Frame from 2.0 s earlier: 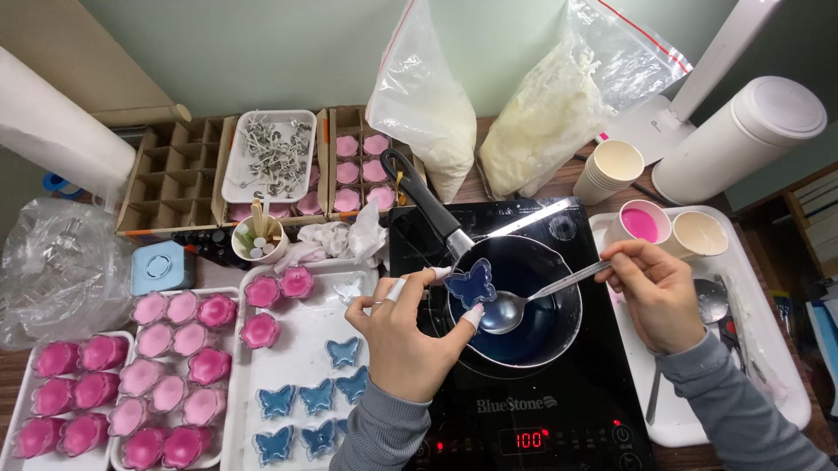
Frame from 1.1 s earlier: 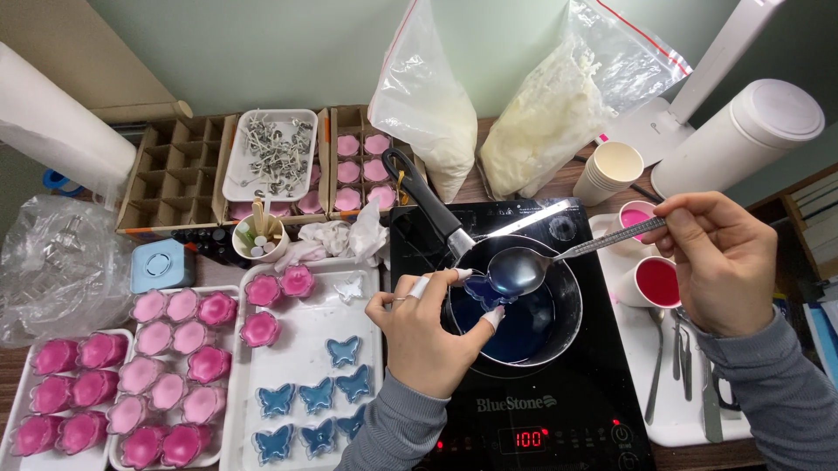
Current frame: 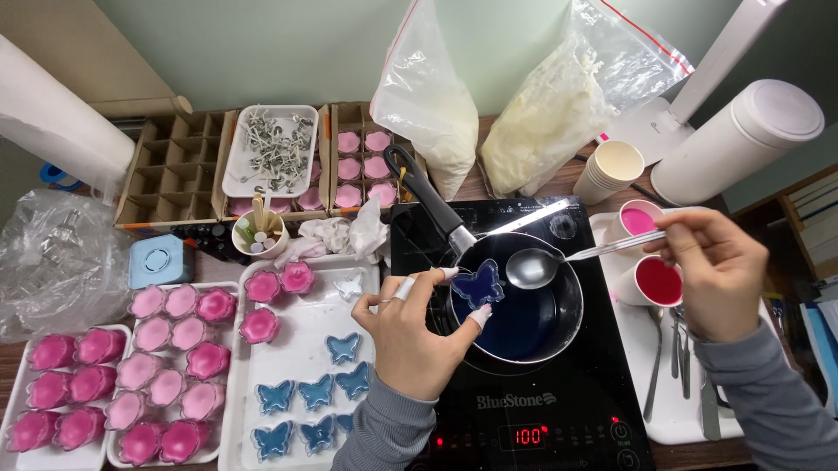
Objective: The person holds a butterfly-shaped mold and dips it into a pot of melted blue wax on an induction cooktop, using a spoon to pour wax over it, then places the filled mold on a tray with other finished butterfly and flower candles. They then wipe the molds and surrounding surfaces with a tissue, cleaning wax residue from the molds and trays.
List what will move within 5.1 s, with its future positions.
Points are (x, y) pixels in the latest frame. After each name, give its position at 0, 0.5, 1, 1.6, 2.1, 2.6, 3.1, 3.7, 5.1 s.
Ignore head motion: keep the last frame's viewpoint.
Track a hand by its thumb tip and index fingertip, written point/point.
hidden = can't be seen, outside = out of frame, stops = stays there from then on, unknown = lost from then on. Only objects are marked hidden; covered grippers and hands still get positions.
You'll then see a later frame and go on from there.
metal spoon: (579, 255) (534, 275) (530, 278) (537, 306) stops
butterfly-shaped mold: (477, 285) (472, 284) (481, 287) (495, 306) (467, 338) (366, 393) (288, 414) (249, 403) (247, 387)
left hand: (486, 314)/(451, 282) (481, 314)/(447, 282) (490, 318)/(456, 283) (500, 336)/(471, 295) (468, 372)/(441, 325) (369, 426)/(343, 377) (298, 445)/(271, 400) (253, 431)/(234, 391) (227, 397)/(226, 376)
right hand: (675, 225)/(661, 219) (591, 242)/(582, 239) (578, 254)/(575, 242) (524, 337)/(516, 276) (490, 372)/(487, 314) (390, 425)/(385, 365) (308, 444)/(309, 387) (267, 428)/(268, 382) (264, 404)/(266, 367)

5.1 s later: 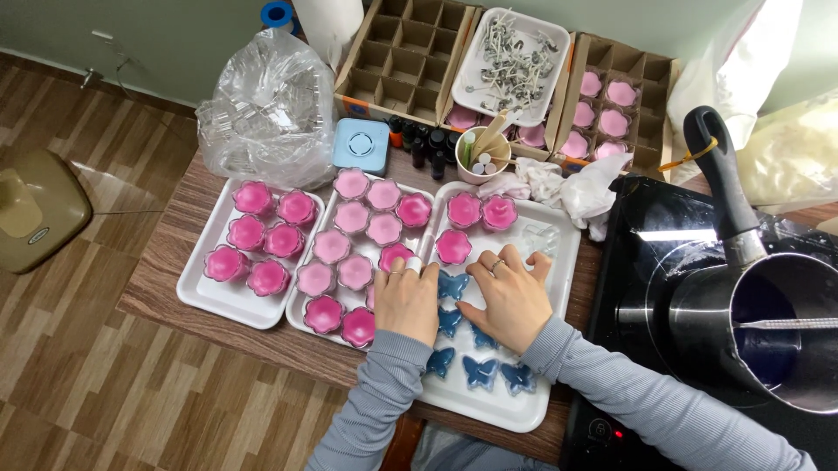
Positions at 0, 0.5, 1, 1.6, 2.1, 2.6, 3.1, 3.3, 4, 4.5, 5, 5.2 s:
metal spoon: (779, 324) (779, 324) (779, 324) (779, 324) (779, 324) (779, 324) (779, 324) (779, 324) (779, 324) (782, 304) (814, 328) (792, 327)
butterfly-shaped mold: (541, 239) (541, 239) (541, 239) (541, 239) (541, 239) (541, 239) (535, 258) (571, 284) (729, 375) (681, 346) (675, 333) (683, 335)
left hand: (428, 287)/(429, 266) (425, 292)/(429, 276) (431, 290)/(434, 281) (438, 282)/(437, 284) (476, 282)/(474, 265) (528, 262)/(526, 259) (530, 295)/(525, 240) (581, 314)/(566, 264) (769, 419)/(771, 364) (720, 381)/(705, 330) (710, 364)/(694, 315) (719, 365)/(704, 314)
right hand: (461, 306)/(471, 272) (460, 305)/(473, 269) (462, 306)/(476, 271) (463, 309)/(481, 279) (540, 265)/(548, 242) (568, 247)/(567, 232) (557, 284)/(569, 250) (604, 322)/(628, 276) outside outside outside outside

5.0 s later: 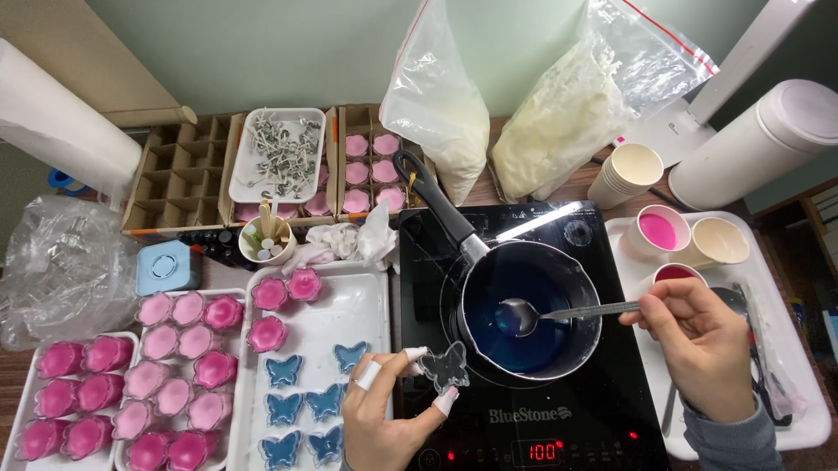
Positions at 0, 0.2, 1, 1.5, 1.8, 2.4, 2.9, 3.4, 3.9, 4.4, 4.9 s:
metal spoon: (570, 313) (559, 316) (548, 321) (602, 301) (629, 290) (618, 295) (625, 310) (636, 262) (572, 301) (547, 314) (581, 282)
butterfly-shaped mold: (444, 366) (450, 366) (451, 356) (476, 323) (504, 307) (520, 301) (521, 301) (504, 301) (481, 305) (473, 305) (479, 299)
left hand: (448, 394)/(419, 355) (454, 393)/(424, 352) (459, 384)/(426, 344) (485, 350)/(452, 310) (517, 336)/(481, 302) (539, 325)/(500, 294) (541, 324)/(499, 294) (517, 331)/(480, 297) (494, 338)/(454, 303) (486, 338)/(444, 300) (492, 329)/(453, 292)
right hand: (648, 301)/(644, 293) (638, 312)/(633, 306) (639, 335)/(630, 324) (728, 317)/(715, 309) (774, 302)/(760, 305) (768, 303)/(759, 294) (778, 343)/(790, 325) (766, 266)/(754, 269) (647, 286)/(643, 272) (624, 294)/(614, 286) (689, 277)/(678, 268)

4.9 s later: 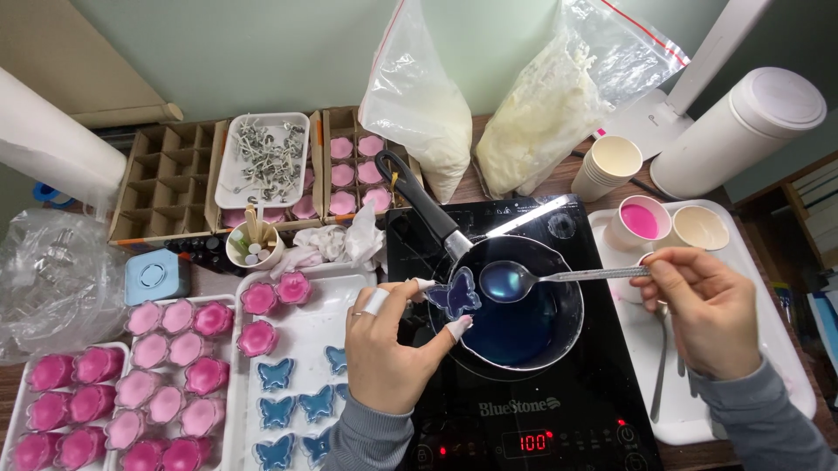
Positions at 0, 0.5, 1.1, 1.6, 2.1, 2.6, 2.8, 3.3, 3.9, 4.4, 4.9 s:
metal spoon: (560, 276) (592, 258) (587, 264) (596, 265) (577, 262) (539, 294) (540, 290) (585, 248) (571, 253) (582, 259) (572, 263)
butterfly-shaped mold: (453, 294) (482, 287) (486, 288) (486, 291) (463, 286) (457, 289) (456, 289) (468, 292) (479, 298) (480, 298) (458, 298)
left hand: (464, 324)/(425, 288) (494, 316)/(454, 285) (504, 312)/(462, 282) (504, 315)/(463, 286) (477, 317)/(434, 286) (472, 319)/(431, 290) (470, 320)/(428, 290) (481, 323)/(439, 295) (494, 322)/(455, 292) (494, 322)/(454, 293) (469, 329)/(430, 298)
right hand: (661, 267)/(651, 259) (715, 243)/(703, 235) (721, 249)/(717, 236) (737, 251)/(738, 244) (672, 244)/(667, 236) (613, 265)/(607, 259) (624, 260)/(614, 254) (701, 216)/(690, 209) (685, 218)/(680, 212) (721, 232)/(721, 222) (662, 235)/(657, 227)

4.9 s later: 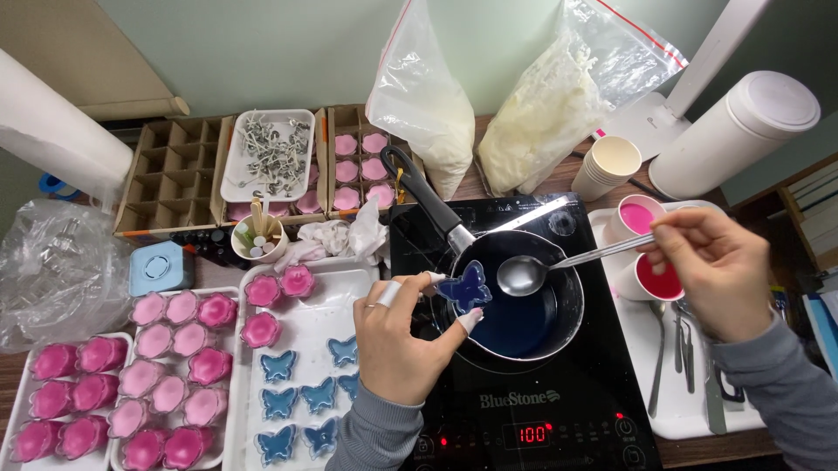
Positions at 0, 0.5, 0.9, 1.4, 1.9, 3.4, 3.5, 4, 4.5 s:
metal spoon: (574, 260) (535, 276) (519, 280) (541, 277) stops
butterfly-shaped mold: (276, 365) (276, 365) (276, 365) (276, 365) hidden (300, 360) (301, 360) (295, 358) (291, 360)
butterfly-shaped mold: (465, 287) (426, 299) (392, 316) (337, 347) (280, 380) (296, 364) stops
left hand: (474, 317)/(437, 286) (437, 330)/(397, 296) (401, 350)/(364, 311) (342, 382)/(310, 343) (286, 407)/(258, 368) (238, 393)/(225, 370) (235, 395)/(223, 370) (221, 401)/(208, 375) (221, 402)/(208, 378)
right hand: (662, 232)/(658, 224) (592, 251)/(588, 244) (574, 255)/(577, 240) (370, 387)/(353, 324) (297, 404)/(282, 355) (304, 384)/(305, 351) stops

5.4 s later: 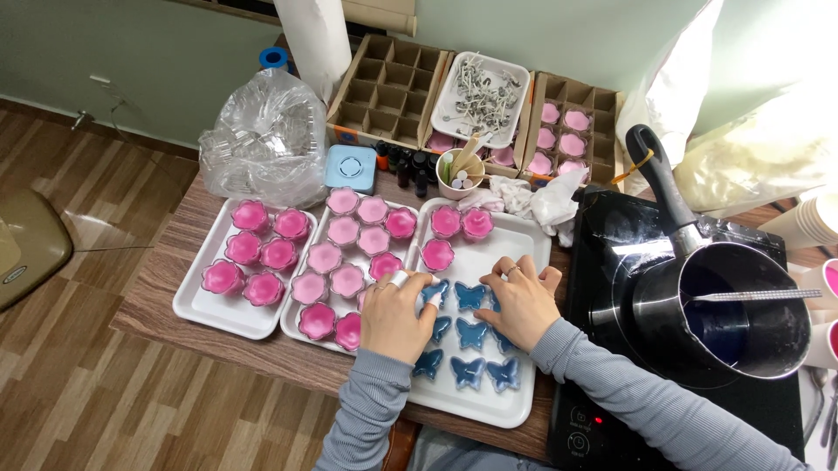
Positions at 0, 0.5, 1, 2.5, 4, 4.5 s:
bunch of clear plastic molds: hidden hidden hidden (239, 144) (282, 142) (437, 221)
left hand: (432, 303)/(431, 284) (414, 301)/(406, 283) (296, 237)/(283, 211) (231, 142)/(212, 136) (298, 170)/(253, 100) (428, 239)/(408, 188)
right hand: (476, 318)/(483, 280) (434, 306)/(432, 279) (310, 199)/(305, 186) (251, 165)/(232, 135) (305, 172)/(286, 133) (459, 257)/(448, 210)

